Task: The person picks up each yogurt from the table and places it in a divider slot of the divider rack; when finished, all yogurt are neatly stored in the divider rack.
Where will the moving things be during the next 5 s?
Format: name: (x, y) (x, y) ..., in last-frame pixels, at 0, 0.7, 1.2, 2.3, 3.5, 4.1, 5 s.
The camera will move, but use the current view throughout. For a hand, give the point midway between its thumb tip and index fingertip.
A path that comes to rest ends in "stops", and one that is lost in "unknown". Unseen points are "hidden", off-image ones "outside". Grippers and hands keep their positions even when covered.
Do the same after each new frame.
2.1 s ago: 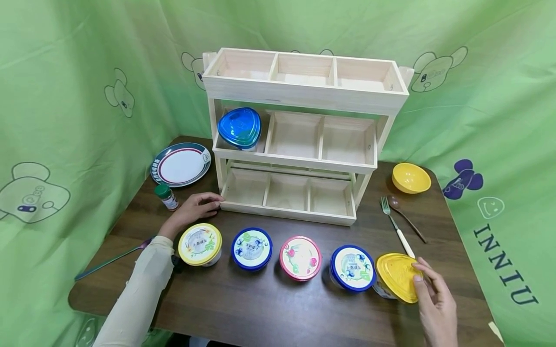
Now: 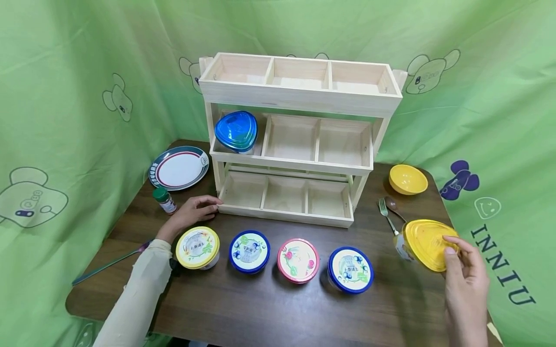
yogurt cup with yellow triangular lid: (428, 245) (430, 224) (434, 212) (431, 196) (423, 173) (410, 166) (384, 157)
right hand: (454, 243) (459, 223) (461, 213) (459, 197) (448, 169) (433, 161) (406, 151)

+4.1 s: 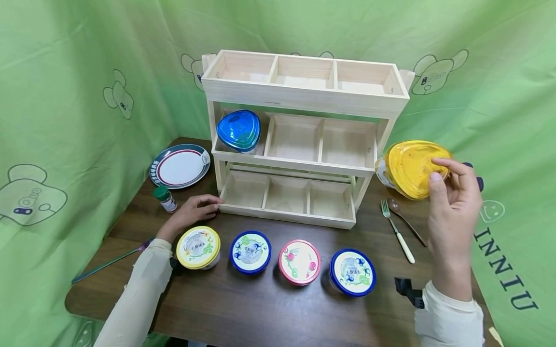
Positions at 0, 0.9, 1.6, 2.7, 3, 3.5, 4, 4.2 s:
yogurt cup with yellow triangular lid: (416, 169) (389, 159) (368, 150) (334, 142) (331, 141) (316, 136) (306, 135) (304, 135)
right hand: (441, 164) (413, 153) (391, 146) (353, 136) (347, 135) (331, 130) (319, 129) (318, 129)

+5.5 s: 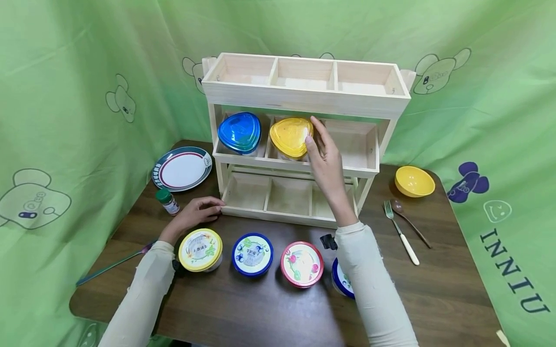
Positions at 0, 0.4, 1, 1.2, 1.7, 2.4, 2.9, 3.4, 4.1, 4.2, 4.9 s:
right hand: (313, 125) (329, 127) (360, 130) (373, 134) (397, 147) (416, 177) (423, 206) (404, 233) (388, 256) (386, 257) (376, 260)

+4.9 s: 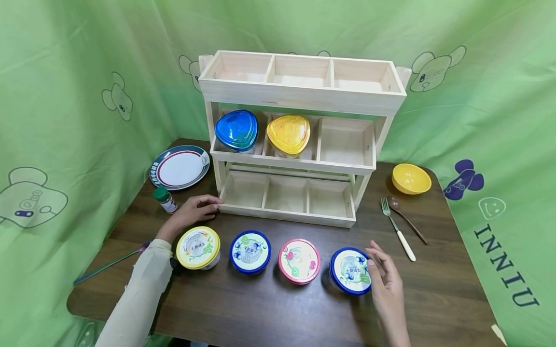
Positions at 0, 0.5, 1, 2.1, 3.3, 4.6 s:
yogurt cup with round blue-rimmed lid: (352, 271) (351, 270) (352, 270) (377, 268) (416, 224) (372, 193)
right hand: (373, 257) (364, 264) (361, 265) (393, 263) (435, 220) (389, 187)

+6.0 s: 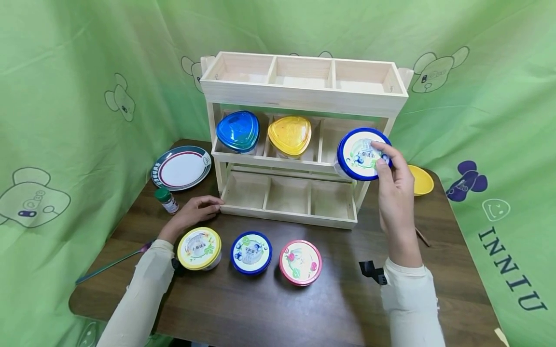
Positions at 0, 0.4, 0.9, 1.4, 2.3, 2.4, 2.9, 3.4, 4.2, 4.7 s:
yogurt cup with round blue-rimmed lid: (364, 154) (366, 144) (361, 139) (354, 139) (353, 144) stops
right hand: (383, 150) (385, 138) (379, 134) (369, 134) (381, 142) (391, 144) (432, 178) (409, 227) (324, 260) (313, 263)

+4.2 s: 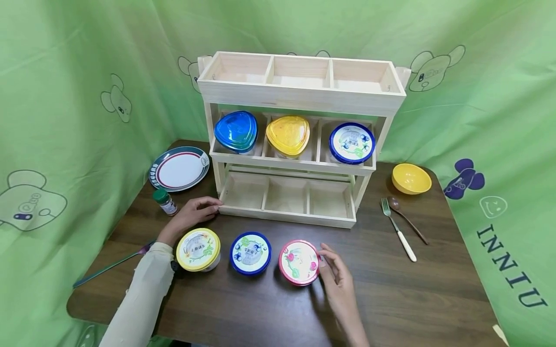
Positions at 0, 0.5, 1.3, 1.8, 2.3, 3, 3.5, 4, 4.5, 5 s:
yogurt cup with round pink-rimmed lid: (299, 262) (299, 263) (347, 250) (359, 225) (348, 209) (312, 201) (289, 198) (273, 193) (262, 191) (247, 188)
right hand: (323, 260) (312, 263) (361, 250) (375, 227) (362, 212) (325, 202) (301, 197) (285, 192) (272, 191) (258, 187)

